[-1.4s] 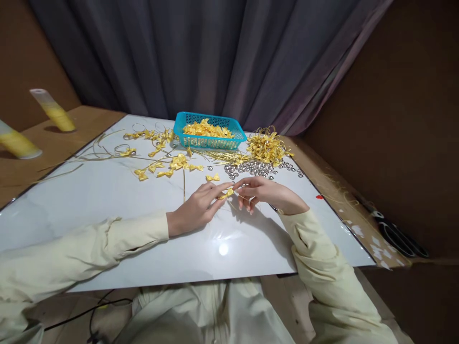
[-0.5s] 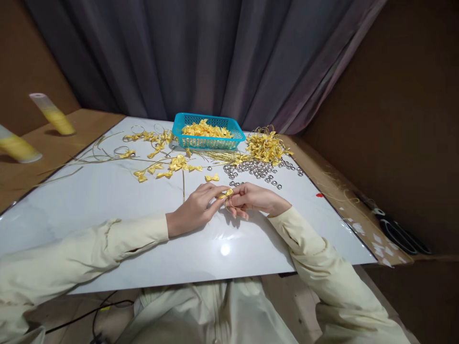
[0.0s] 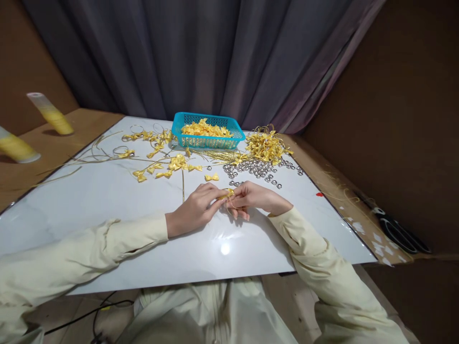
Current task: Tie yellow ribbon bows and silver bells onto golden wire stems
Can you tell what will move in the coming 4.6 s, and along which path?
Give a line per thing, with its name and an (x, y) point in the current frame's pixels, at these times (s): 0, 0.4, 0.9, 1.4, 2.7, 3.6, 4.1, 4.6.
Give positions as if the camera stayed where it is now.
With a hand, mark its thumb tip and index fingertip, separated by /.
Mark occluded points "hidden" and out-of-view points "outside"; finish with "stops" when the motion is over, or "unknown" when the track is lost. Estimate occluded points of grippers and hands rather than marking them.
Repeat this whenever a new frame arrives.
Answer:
yellow ribbon bow with silver bell: (229, 193) (228, 192) (228, 192) (228, 190) (227, 189) (224, 187) stops
sewing needle with yellow thread: hidden (231, 197) (231, 201) (235, 205) (278, 232) (306, 247) (320, 249) (325, 251)
left hand: (224, 201)/(231, 195) (223, 199)/(231, 189) (223, 199)/(232, 189) (221, 201)/(234, 194) (221, 197)/(229, 190) (221, 195)/(227, 189) stops
right hand: (226, 207)/(233, 214) (229, 200)/(229, 208) (239, 206)/(240, 219) (251, 213)/(253, 222) (282, 234)/(276, 240) (310, 247)/(308, 258) (324, 248)/(321, 261) (331, 247)/(329, 263)

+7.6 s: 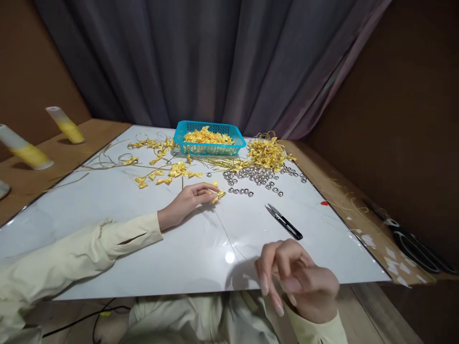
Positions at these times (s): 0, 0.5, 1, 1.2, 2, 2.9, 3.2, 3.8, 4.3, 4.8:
yellow ribbon bow with silver bell: (217, 194) (224, 204) (228, 209) (228, 212) (220, 192) (227, 209) (227, 211) (227, 222) (228, 224) (230, 219)
sewing needle with yellow thread: (280, 281) (246, 217) (242, 212) (240, 220) (161, 278) (234, 220) (237, 221) (232, 221) (234, 223) (247, 216)
left hand: (218, 196)/(219, 192) (221, 203)/(224, 200) (223, 209)/(227, 204) (224, 211)/(227, 206) (218, 195)/(220, 190) (223, 209)/(227, 204) (225, 211)/(227, 207) (225, 221)/(229, 218) (226, 224)/(228, 221) (227, 218)/(228, 216)
right hand: (289, 287)/(303, 289) (256, 222)/(243, 236) (243, 224)/(236, 215) (241, 226)/(236, 218) (165, 293)/(157, 296) (242, 224)/(234, 229) (244, 227)/(236, 228) (239, 226)/(230, 229) (238, 225)/(230, 229) (252, 226)/(244, 226)

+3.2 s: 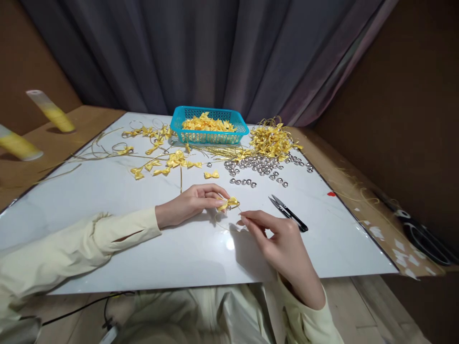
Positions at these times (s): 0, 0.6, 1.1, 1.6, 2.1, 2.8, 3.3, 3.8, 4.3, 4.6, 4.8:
yellow ribbon bow with silver bell: (229, 204) (229, 216) (229, 217) (231, 212) stops
sewing needle with yellow thread: (240, 214) (234, 215) (236, 216) (251, 209) (237, 220) (237, 221) (235, 222) (234, 222) (233, 221) (232, 219) (232, 218)
left hand: (226, 204)/(228, 199) (226, 215)/(230, 211) (227, 217)/(229, 215) (228, 212)/(229, 209) (228, 209)/(228, 207) (229, 212)/(229, 210) (229, 212)/(229, 210) (229, 212)/(229, 210) (228, 210)/(229, 208) stops
right hand: (247, 220)/(238, 221) (241, 220)/(232, 224) (240, 219)/(232, 223) (256, 219)/(247, 219) (245, 227)/(234, 230) (245, 228)/(234, 234) (243, 229)/(234, 237) (241, 229)/(233, 237) (241, 227)/(232, 233) (240, 225)/(230, 230) (240, 224)/(229, 225)

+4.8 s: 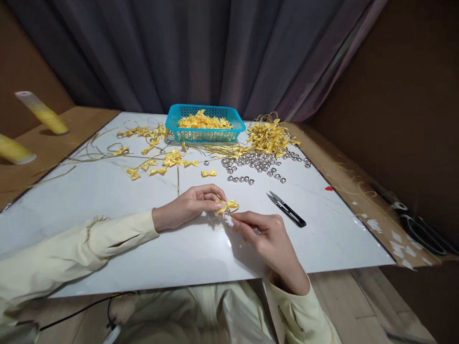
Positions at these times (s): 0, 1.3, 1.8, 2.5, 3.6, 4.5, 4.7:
yellow ribbon bow with silver bell: (228, 206) (226, 207) (227, 204) (227, 210) (225, 202) (227, 208) (222, 214)
left hand: (225, 205)/(224, 202) (223, 206)/(223, 201) (224, 206)/(223, 201) (225, 209)/(225, 207) (223, 203)/(217, 193) (226, 210)/(220, 200) (226, 215)/(222, 205)
right hand: (237, 221)/(227, 223) (241, 219)/(229, 223) (234, 216)/(227, 224) (233, 216)/(228, 222) (231, 209)/(242, 204) (236, 210)/(242, 217) (226, 209)/(236, 220)

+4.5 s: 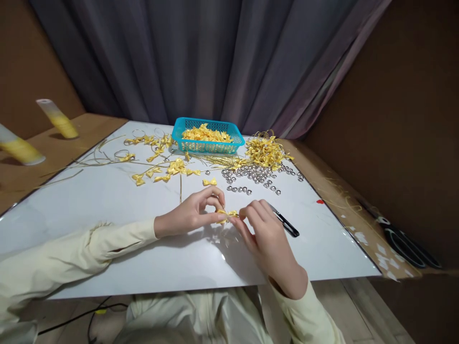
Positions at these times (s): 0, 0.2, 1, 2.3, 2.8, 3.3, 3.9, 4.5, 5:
yellow ribbon bow with silver bell: (228, 215) (224, 221) (224, 216) (222, 217) (223, 220) (227, 219) (225, 218) (229, 223) (229, 224)
sewing needle with yellow thread: hidden hidden (225, 212) hidden hidden (401, 192) (364, 214) (258, 215) (236, 224)
left hand: (227, 216)/(222, 207) (227, 222)/(223, 212) (225, 218)/(220, 205) (224, 217)/(217, 206) (223, 220)/(217, 208) (226, 220)/(218, 208) (225, 216)/(219, 202) (229, 225)/(223, 212) (228, 226)/(225, 216)
right hand: (237, 216)/(242, 224) (227, 216)/(235, 226) (229, 210)/(235, 221) unknown

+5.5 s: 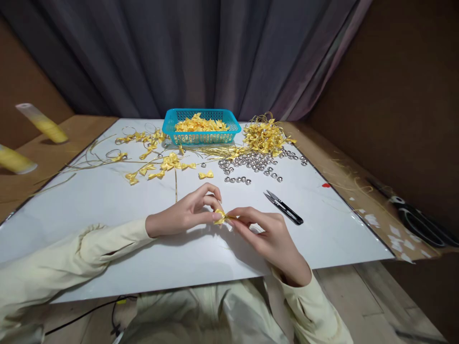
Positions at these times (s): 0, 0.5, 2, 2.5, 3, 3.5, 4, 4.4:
right hand: (233, 222)/(227, 221) (233, 221)/(226, 221) (234, 221)/(227, 219) (233, 221)/(225, 220) (238, 217)/(234, 217) (235, 225)/(228, 228) (232, 229)/(225, 239) (231, 229)/(224, 238)

